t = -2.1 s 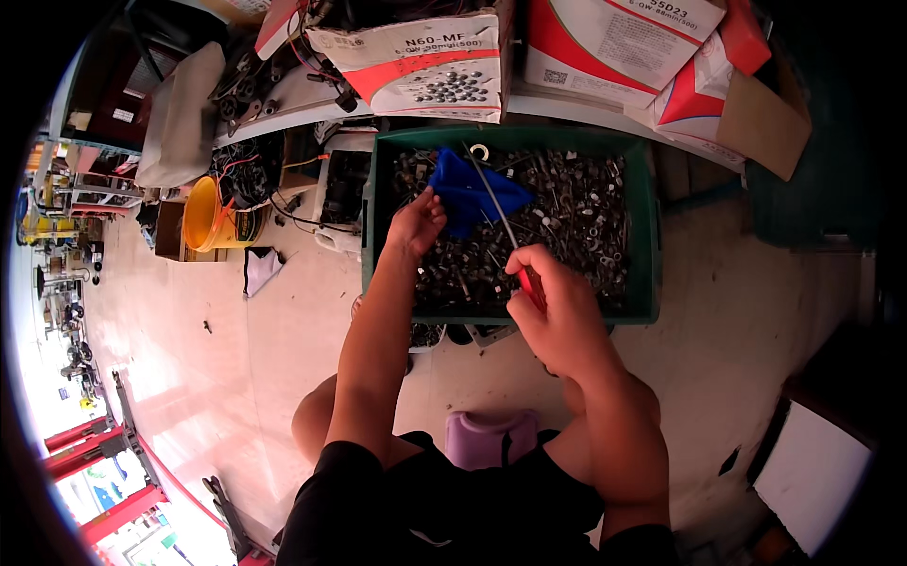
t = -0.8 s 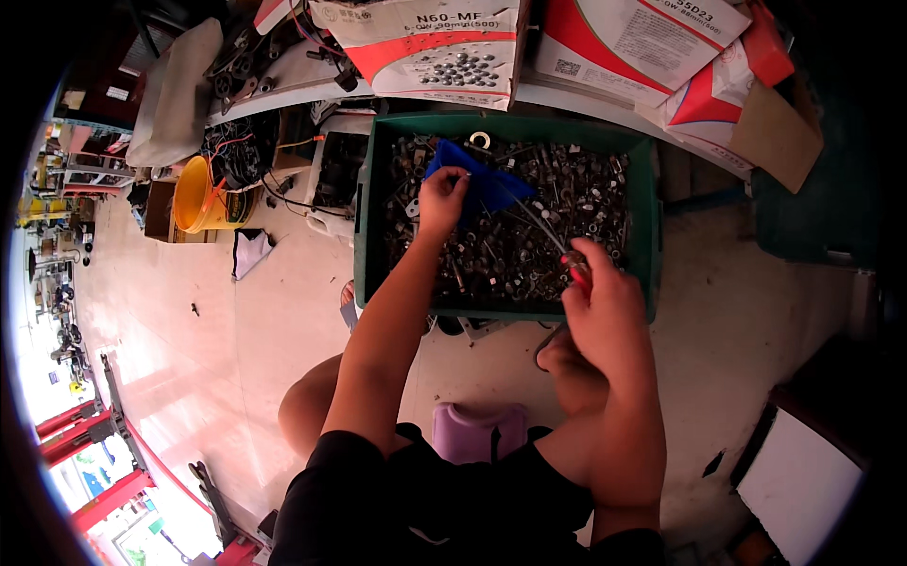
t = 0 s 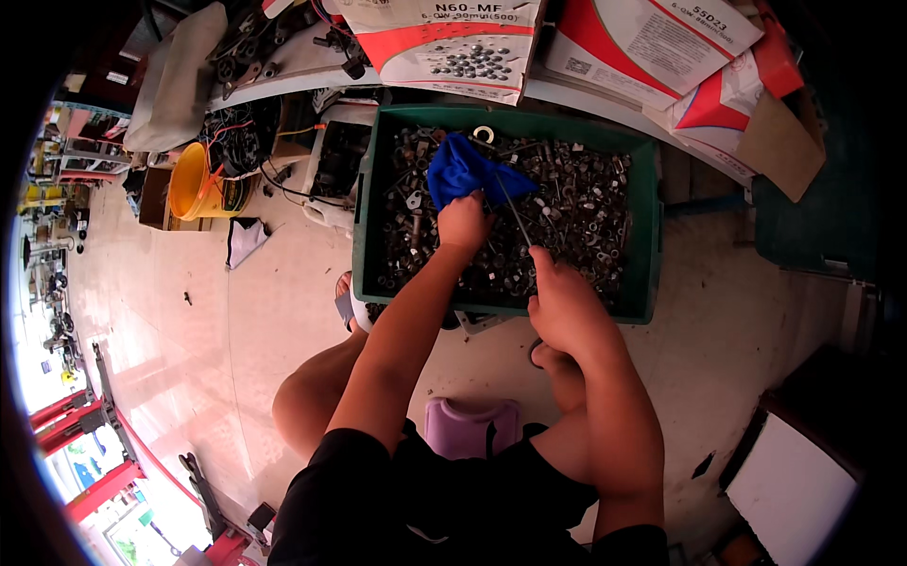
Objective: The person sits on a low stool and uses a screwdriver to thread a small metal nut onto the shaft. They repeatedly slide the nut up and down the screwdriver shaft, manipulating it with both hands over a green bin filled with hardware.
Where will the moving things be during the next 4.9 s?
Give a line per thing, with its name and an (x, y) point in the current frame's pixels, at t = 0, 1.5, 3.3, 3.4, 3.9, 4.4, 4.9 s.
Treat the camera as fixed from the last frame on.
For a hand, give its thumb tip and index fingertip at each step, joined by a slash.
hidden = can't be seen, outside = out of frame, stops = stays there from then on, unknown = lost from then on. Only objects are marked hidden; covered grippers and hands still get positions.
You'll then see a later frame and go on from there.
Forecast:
long red-handled screwdriver: (527, 242) (523, 246) (516, 249) (517, 249) (491, 266) (549, 276) (524, 260)
left hand: (490, 218)/(481, 200) (485, 194)/(477, 188) (480, 203)/(473, 204) (481, 203)/(478, 205) (393, 279)/(401, 286) (390, 302)/(399, 323) (414, 269)/(433, 287)
right hand: (540, 300)/(540, 254) (534, 309)/(527, 268) (513, 297)/(516, 280) (512, 296)/(516, 280) (493, 315)/(498, 300) (536, 318)/(537, 306) (554, 342)/(551, 333)

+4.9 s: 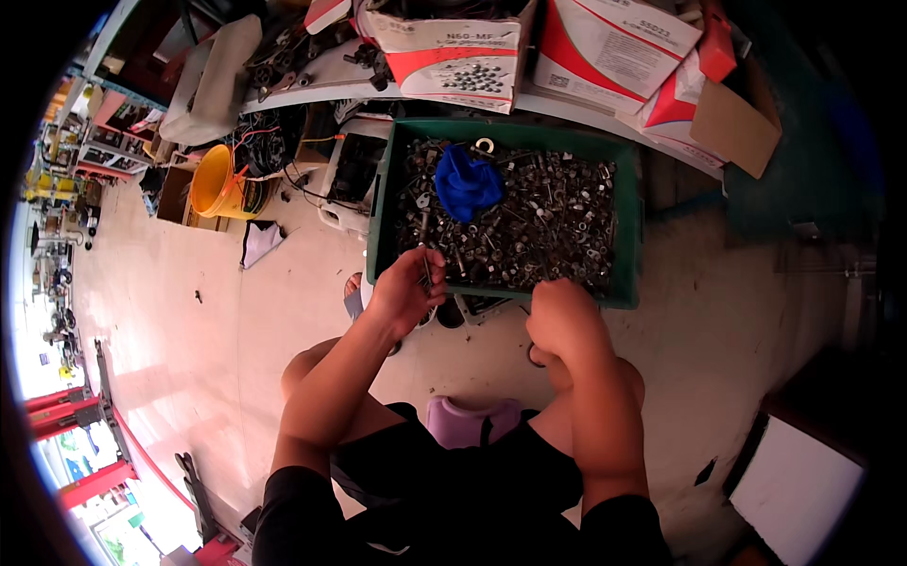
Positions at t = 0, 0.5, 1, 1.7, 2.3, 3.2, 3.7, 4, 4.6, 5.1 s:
long red-handled screwdriver: (517, 242) (491, 224) (453, 195) (428, 194) (442, 209) (437, 212) stops
handful of metal bolts: (428, 273) (403, 274) hidden hidden hidden hidden hidden hidden hidden hidden
left hand: (422, 249)/(438, 265) (367, 240)/(420, 241) (336, 275)/(344, 288) (363, 289)/(376, 293) (395, 248)/(417, 244) (428, 219)/(457, 234) (438, 216)/(466, 232) (438, 219)/(465, 236) (435, 216)/(465, 230) (445, 216)/(441, 232)
right hand: (546, 316)/(543, 310) (510, 284)/(503, 263) (469, 259)/(462, 231) (461, 253)/(447, 230) (453, 268)/(457, 262) (434, 243)/(419, 251) (444, 243)/(430, 245) (444, 242)/(430, 246) (442, 241)/(432, 253) (433, 237)/(435, 248)

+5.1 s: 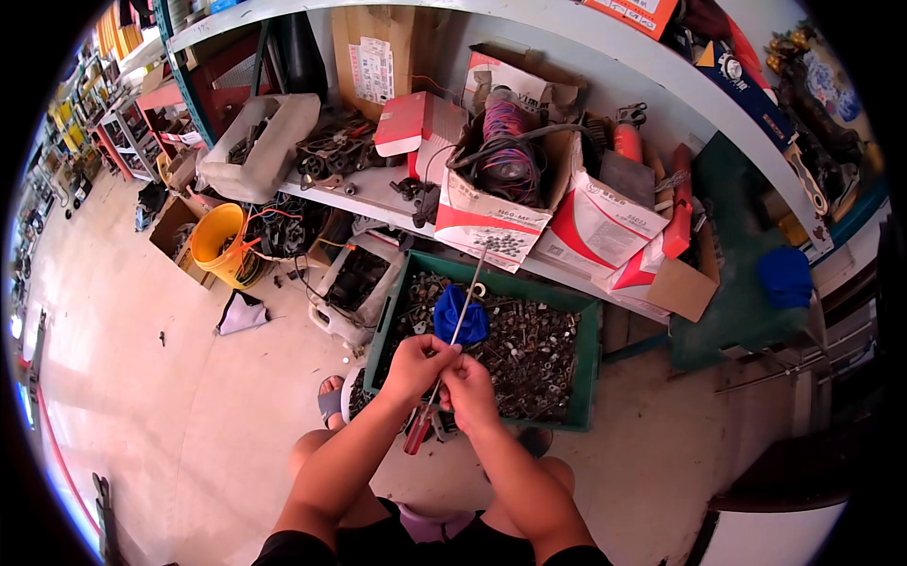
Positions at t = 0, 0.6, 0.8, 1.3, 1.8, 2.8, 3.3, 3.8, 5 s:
right hand: (441, 361)/(441, 370) (450, 366)/(440, 375) (446, 367)/(442, 375) (450, 371)/(439, 378) (448, 373)/(453, 383) (446, 372)/(450, 382) (448, 378)/(436, 386) (437, 380)/(441, 390) (437, 377)/(430, 385)

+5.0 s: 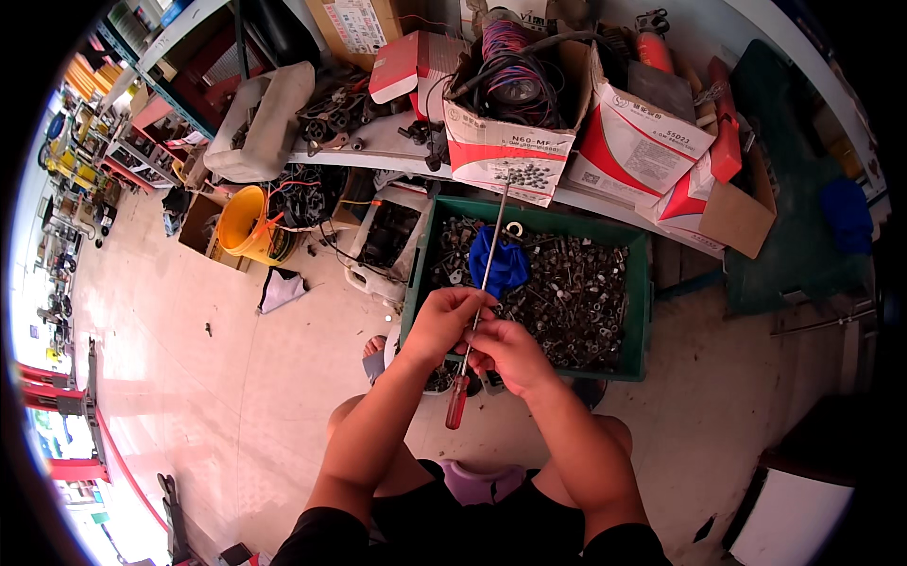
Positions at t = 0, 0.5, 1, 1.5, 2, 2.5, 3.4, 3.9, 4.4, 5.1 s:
long red-handled screwdriver: (480, 300) (483, 292) (482, 291) (481, 286) (446, 324) (453, 325) (484, 299) stops
small metal nut: (479, 307) (481, 299) (482, 295) (480, 291) (419, 247) (396, 247) hidden hidden hidden (489, 297)
left hand: (486, 297)/(489, 305) (488, 296)/(488, 299) (485, 293)/(492, 299) (478, 283)/(488, 290) (391, 243)/(424, 223) (385, 242)/(398, 241) (485, 287)/(488, 302) (488, 285)/(490, 301) stops
right hand: (470, 332)/(463, 341) (465, 324)/(467, 330) (473, 316)/(466, 318) (466, 328)/(469, 332) (456, 374)/(463, 376) (457, 363)/(461, 367) (482, 303)/(470, 319) (484, 302)/(474, 318) (492, 298)/(483, 313) (484, 303)/(490, 317)

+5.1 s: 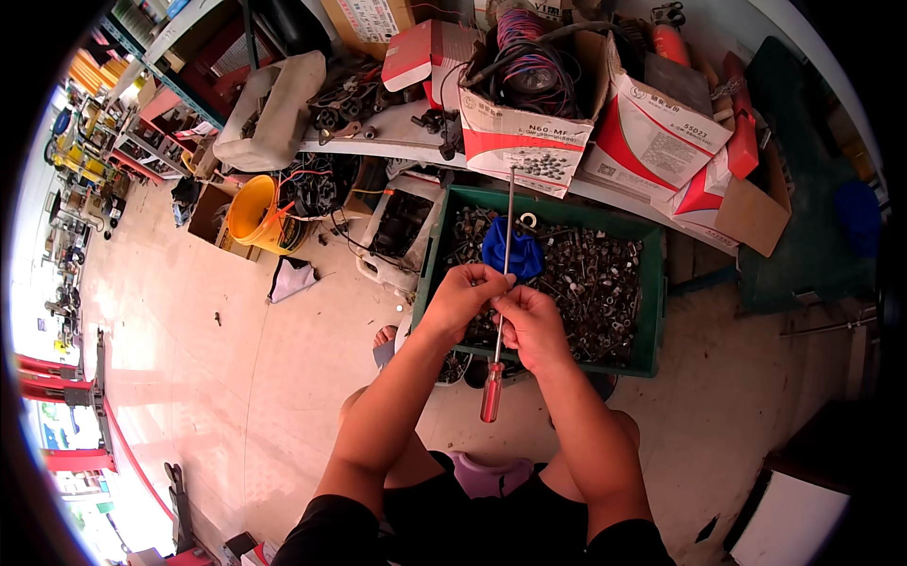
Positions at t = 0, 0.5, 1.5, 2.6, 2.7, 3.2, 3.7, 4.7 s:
long red-handled screwdriver: (503, 290) (499, 291) (497, 294) (495, 293) (492, 296) (491, 296) (487, 296) (481, 290)
small metal nut: (503, 289) (499, 290) (497, 296) (495, 299) (492, 298) (491, 301) (487, 298) (479, 297)
left hand: (508, 277)/(503, 289) (500, 274)/(507, 287) (500, 277)/(505, 294) (499, 281)/(503, 302) (494, 277)/(503, 299) (505, 288)/(491, 300) (490, 278)/(498, 301) (486, 279)/(488, 300)
right hand: (497, 294)/(503, 309) (504, 302)/(487, 313) (499, 303)/(482, 323) (490, 309)/(477, 329) (491, 310)/(471, 329) (480, 315)/(481, 332) (487, 312)/(469, 325) (471, 316)/(461, 329)

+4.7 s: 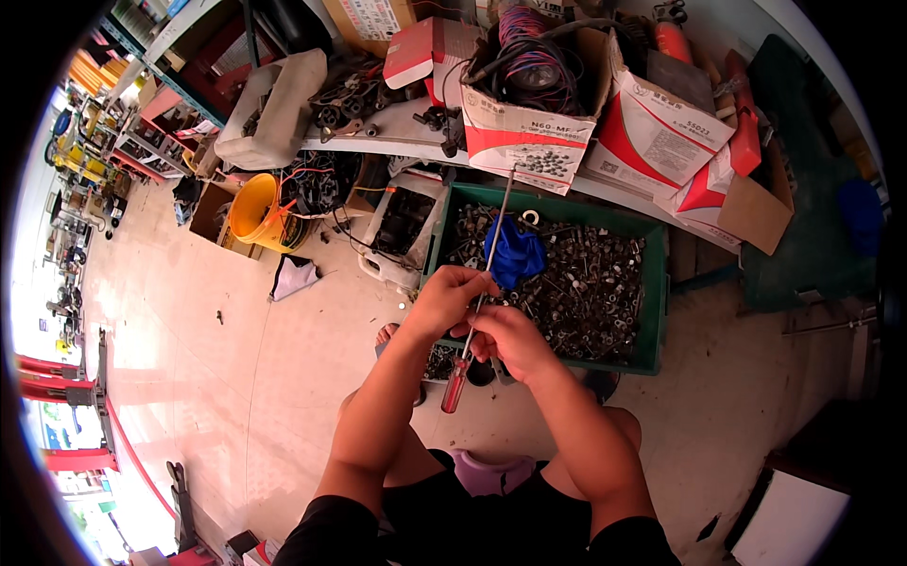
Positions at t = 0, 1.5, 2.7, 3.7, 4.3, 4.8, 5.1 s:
long red-handled screwdriver: (483, 287) (493, 283) (499, 283) (499, 282) (489, 283) (458, 309) (475, 299)
small metal nut: (482, 294) hidden hidden hidden (484, 257) (418, 236) (391, 241)
left hand: (489, 276)/(491, 297) (498, 282)/(491, 293) (499, 283)/(492, 287) (501, 286)/(493, 290) (485, 252)/(489, 262) (398, 221)/(426, 226) (379, 226)/(397, 230)
right hand: (473, 313)/(463, 326) (485, 308)/(477, 318) (490, 299)/(487, 312) (487, 301)/(490, 314) (485, 318)/(492, 324) (475, 347)/(484, 350) (481, 331)/(488, 336)

